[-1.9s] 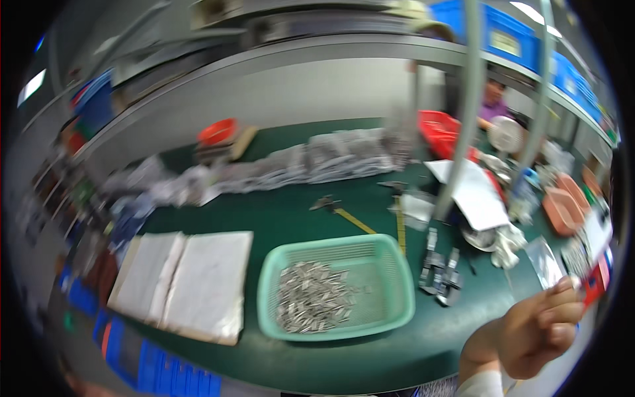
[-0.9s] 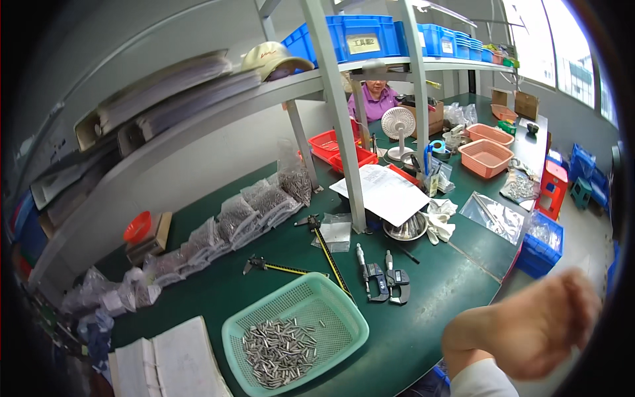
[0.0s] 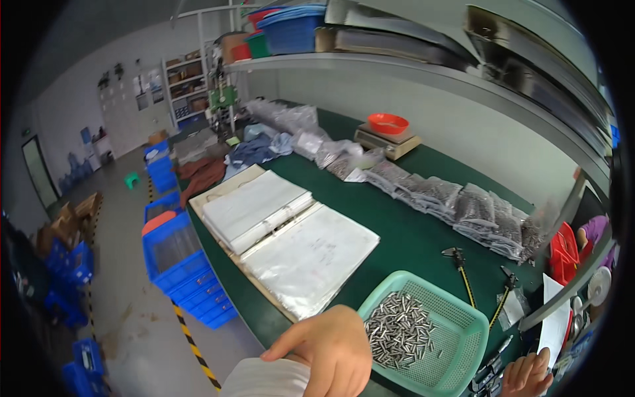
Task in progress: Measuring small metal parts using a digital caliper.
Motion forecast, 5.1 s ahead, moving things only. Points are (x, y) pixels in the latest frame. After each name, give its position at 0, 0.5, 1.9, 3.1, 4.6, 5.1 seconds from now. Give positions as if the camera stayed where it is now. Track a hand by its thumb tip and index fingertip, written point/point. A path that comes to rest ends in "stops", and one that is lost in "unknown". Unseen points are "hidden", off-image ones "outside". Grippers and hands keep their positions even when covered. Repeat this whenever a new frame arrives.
left hand: (267, 373)/outside (288, 97)/(300, 104) (410, 329)/(416, 321) (408, 341)/(414, 335) (427, 323)/(430, 319) (428, 324)/(431, 320)

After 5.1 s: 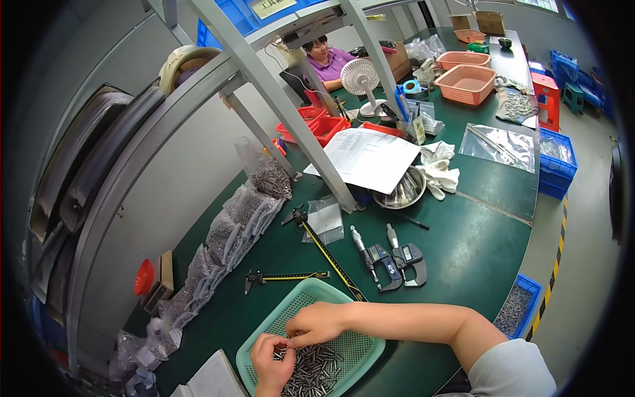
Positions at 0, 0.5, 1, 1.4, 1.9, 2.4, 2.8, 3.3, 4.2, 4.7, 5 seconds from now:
black and yellow digital caliper: (281, 278) (281, 278) (281, 278) (281, 278) (270, 283) (278, 258) (308, 281) (302, 325) (298, 342) (314, 338) (310, 341)
open ring binder: (208, 383) (208, 383) (208, 383) (208, 383) (208, 383) (208, 383) (208, 383) (208, 383) (208, 383) (208, 383) outside
small metal pin: hidden hidden hidden hidden hidden hidden hidden hidden (263, 346) (217, 357) hidden
left hand: (291, 346)/(284, 345) (293, 346)/(279, 341) (306, 346)/(291, 342) (316, 353)/(311, 350) (331, 354)/(330, 349) (325, 340)/(327, 335) (272, 303)/(279, 304) (261, 320)/(269, 310) (269, 351)/(263, 345) (212, 362)/(215, 364) outside
right hand: (290, 345)/(299, 339) (295, 345)/(293, 338) (299, 328)/(312, 325) (304, 314)/(302, 311) (304, 281)/(303, 269) (298, 256)/(299, 240) (339, 261)/(335, 254) (326, 313)/(313, 293) (327, 343)/(335, 313) (336, 333)/(346, 301) (335, 340)/(344, 309)

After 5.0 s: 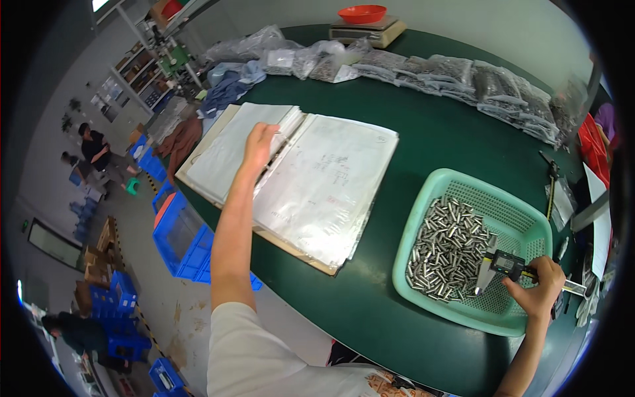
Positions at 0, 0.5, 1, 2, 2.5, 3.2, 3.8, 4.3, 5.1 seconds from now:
black and yellow digital caliper: (528, 272) (514, 270) (520, 271) (539, 257) (533, 248) (526, 252) (521, 254) (523, 246) (519, 256)
open ring binder: (278, 167) (272, 169) (291, 191) (302, 171) stops
small metal pin: hidden hidden hidden (426, 159) (471, 224) (476, 249) hidden hidden hidden
left hand: (272, 130)/(273, 135) (269, 137)/(267, 143) (313, 146)/(308, 152) (415, 149)/(414, 155) (467, 228)/(472, 220) (470, 252)/(477, 241) (436, 272)/(444, 235) (428, 267)/(423, 256) (465, 261)/(465, 257)
right hand: (500, 280)/(530, 275) (491, 280)/(520, 274) (497, 282)/(525, 271) (517, 266)/(539, 255) (516, 253)/(538, 246) (518, 259)/(536, 244) (514, 258)/(533, 254) (519, 252)/(532, 243) (512, 265)/(529, 251)

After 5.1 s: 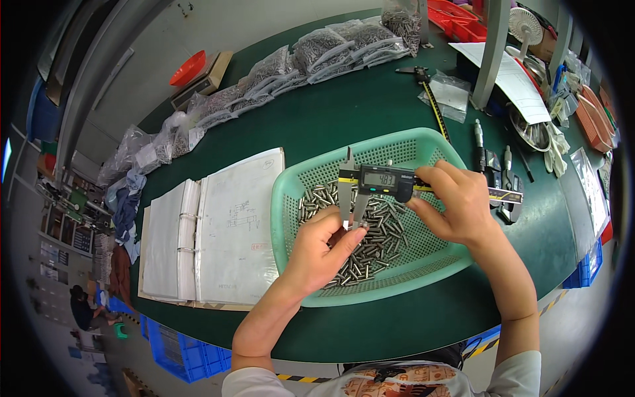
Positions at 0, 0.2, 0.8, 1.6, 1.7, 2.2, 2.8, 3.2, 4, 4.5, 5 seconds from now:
black and yellow digital caliper: (422, 186) (419, 188) (425, 181) (423, 182) (425, 183) (427, 176) (426, 181) (425, 181) (437, 170) (428, 176) (425, 173)
left hand: (359, 233)/(358, 227) (361, 236)/(361, 231) (356, 232)/(354, 230) (349, 228)/(356, 214) (352, 229)/(357, 213) (353, 234)/(351, 204) (351, 238)/(350, 204) (353, 231)/(333, 188) (337, 266)/(319, 241) (313, 247)/(306, 238) (296, 216)/(289, 200)
right hand: (412, 203)/(422, 178) (411, 205)/(421, 180) (412, 196)/(429, 177) (408, 199)/(426, 180) (408, 200)/(428, 182) (415, 190)/(428, 169) (413, 197)/(433, 180) (413, 197)/(426, 176) (414, 184)/(432, 172) (380, 184)/(393, 169) (373, 183)/(386, 165)

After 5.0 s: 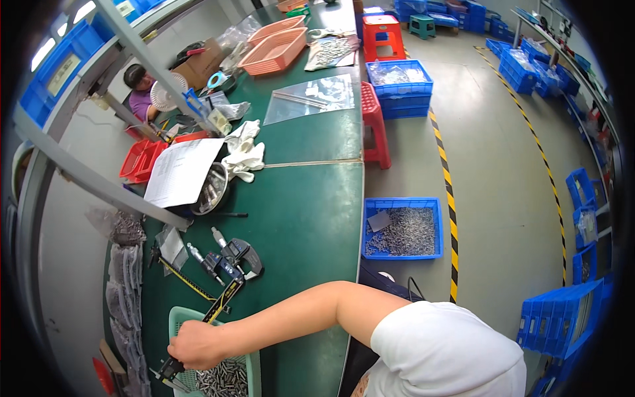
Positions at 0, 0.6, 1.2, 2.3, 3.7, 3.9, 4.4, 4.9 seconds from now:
black and yellow digital caliper: (202, 324) (187, 345) (190, 346) (194, 357) stops
few small metal pins: hidden (205, 390) (199, 395) outside stops
left hand: outside (204, 394)/(206, 387) outside/(200, 392) outside stops
right hand: (191, 368)/(185, 353) (196, 357)/(183, 343) (199, 356)/(185, 345) (200, 371)/(189, 356) stops

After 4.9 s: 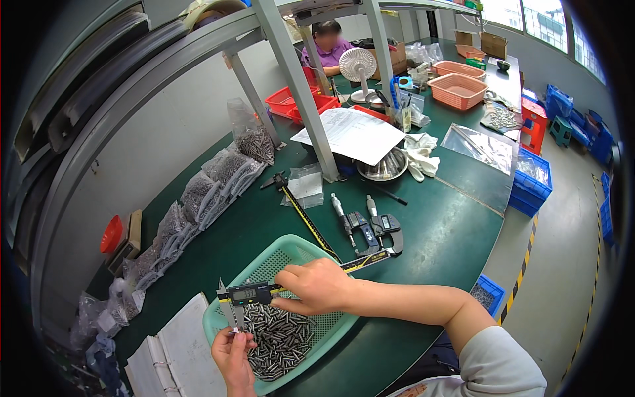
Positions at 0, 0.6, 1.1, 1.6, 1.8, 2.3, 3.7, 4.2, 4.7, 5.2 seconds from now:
black and yellow digital caliper: (289, 286) (292, 301) (290, 299) (284, 301) (299, 285) (292, 285) (296, 261) (294, 278) stops
few small metal pins: (236, 331) hidden hidden hidden (248, 331) (246, 329) (245, 325) (252, 326) stops
left hand: (239, 335)/(237, 330) (243, 334)/(242, 333) (240, 333)/(242, 329) (238, 336)/(238, 331) (246, 329)/(246, 322) (248, 331)/(248, 323) (239, 329)/(244, 319) (242, 329)/(250, 321) (249, 335)/(247, 319) (249, 331)/(245, 315)
right hand: (276, 304)/(287, 285) (280, 323)/(286, 301) (279, 320)/(285, 299) (276, 319)/(286, 298) (291, 305)/(304, 285) (289, 301)/(293, 282) (290, 277)/(297, 260) (290, 294)/(294, 275) (290, 294)/(300, 274) (291, 293)/(294, 274)

